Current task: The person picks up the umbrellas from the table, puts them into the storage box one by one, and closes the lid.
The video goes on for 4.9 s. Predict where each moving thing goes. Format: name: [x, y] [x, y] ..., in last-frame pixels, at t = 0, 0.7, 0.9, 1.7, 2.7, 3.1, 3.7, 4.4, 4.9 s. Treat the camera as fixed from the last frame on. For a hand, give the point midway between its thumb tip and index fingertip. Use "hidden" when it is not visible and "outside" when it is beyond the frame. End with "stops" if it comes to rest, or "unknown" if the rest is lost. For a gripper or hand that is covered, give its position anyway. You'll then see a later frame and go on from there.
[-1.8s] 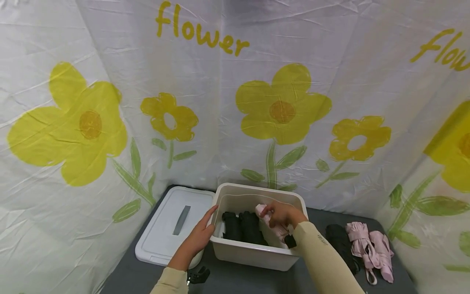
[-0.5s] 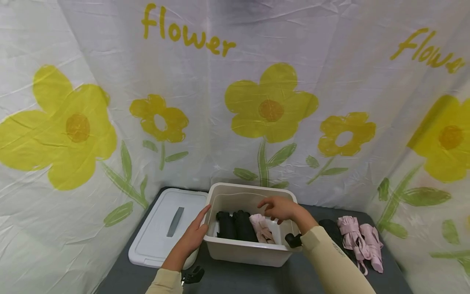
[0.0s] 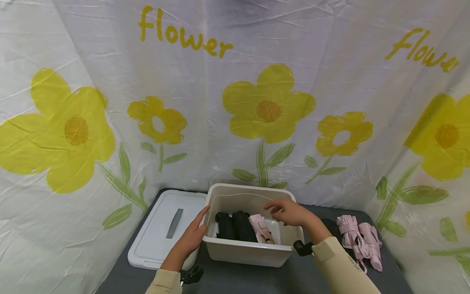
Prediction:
right hand: [264, 211] [277, 212] [282, 212] [295, 214] [303, 225] [309, 231] [315, 234] [316, 235] [317, 238]

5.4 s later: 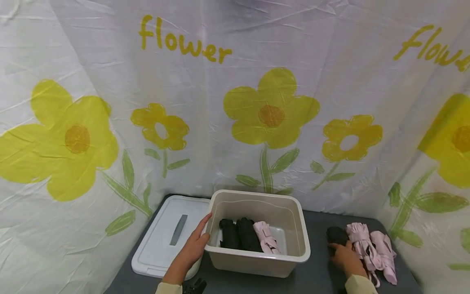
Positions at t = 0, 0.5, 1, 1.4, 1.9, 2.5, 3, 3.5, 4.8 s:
black folded umbrella: [341, 247] [342, 250] [341, 251] [338, 251] [331, 245] [326, 233] [321, 224] [313, 215] [284, 217]
right hand: [326, 251] [330, 253] [327, 248] [325, 246] [321, 237] [317, 226] [314, 218] [307, 210] [277, 213]

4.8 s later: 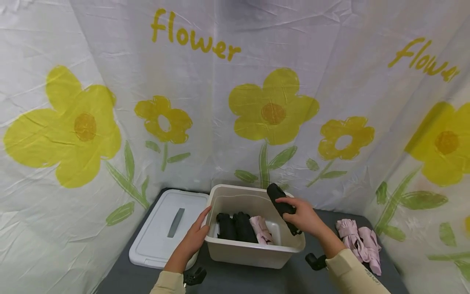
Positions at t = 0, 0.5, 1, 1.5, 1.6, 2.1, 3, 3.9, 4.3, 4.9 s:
black folded umbrella: [284, 209] [280, 213] [279, 218] [275, 230] stops
right hand: [276, 207] [271, 211] [269, 216] [270, 220] [269, 219] [270, 220] [287, 210] [308, 214] [315, 217] [328, 224]

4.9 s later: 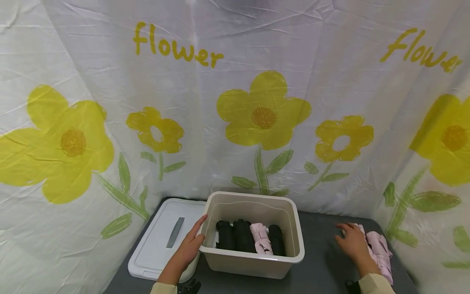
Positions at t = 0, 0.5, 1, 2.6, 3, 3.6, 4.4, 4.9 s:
pink folded umbrella with wrist loop: [362, 244] [356, 243] hidden hidden [341, 246] [330, 239] [318, 226] [313, 217]
right hand: [331, 230] [343, 233] unknown

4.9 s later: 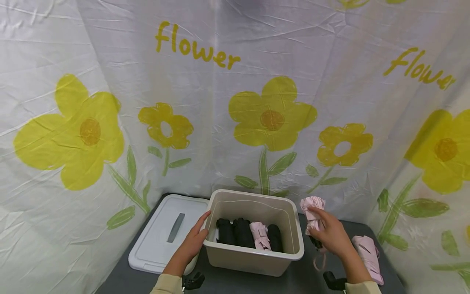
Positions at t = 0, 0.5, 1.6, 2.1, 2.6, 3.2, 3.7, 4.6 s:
pink folded umbrella with wrist loop: [314, 216] [308, 208] [281, 195] [264, 198] [254, 200] [243, 205] [239, 210] [236, 221]
right hand: [304, 217] [298, 210] [272, 199] [255, 202] [245, 204] [236, 209] [233, 214] [230, 218]

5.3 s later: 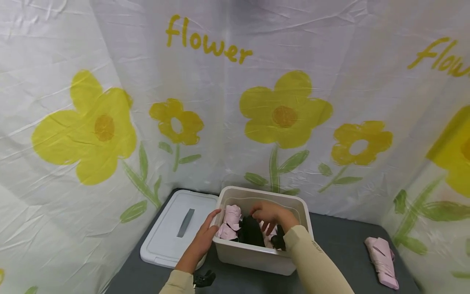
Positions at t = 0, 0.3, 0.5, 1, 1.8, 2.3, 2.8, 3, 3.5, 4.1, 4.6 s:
right hand: [248, 215] [252, 215] [256, 215] [270, 215] [292, 217] [304, 218] [314, 221] [318, 223] [328, 227] [343, 233] [354, 240]

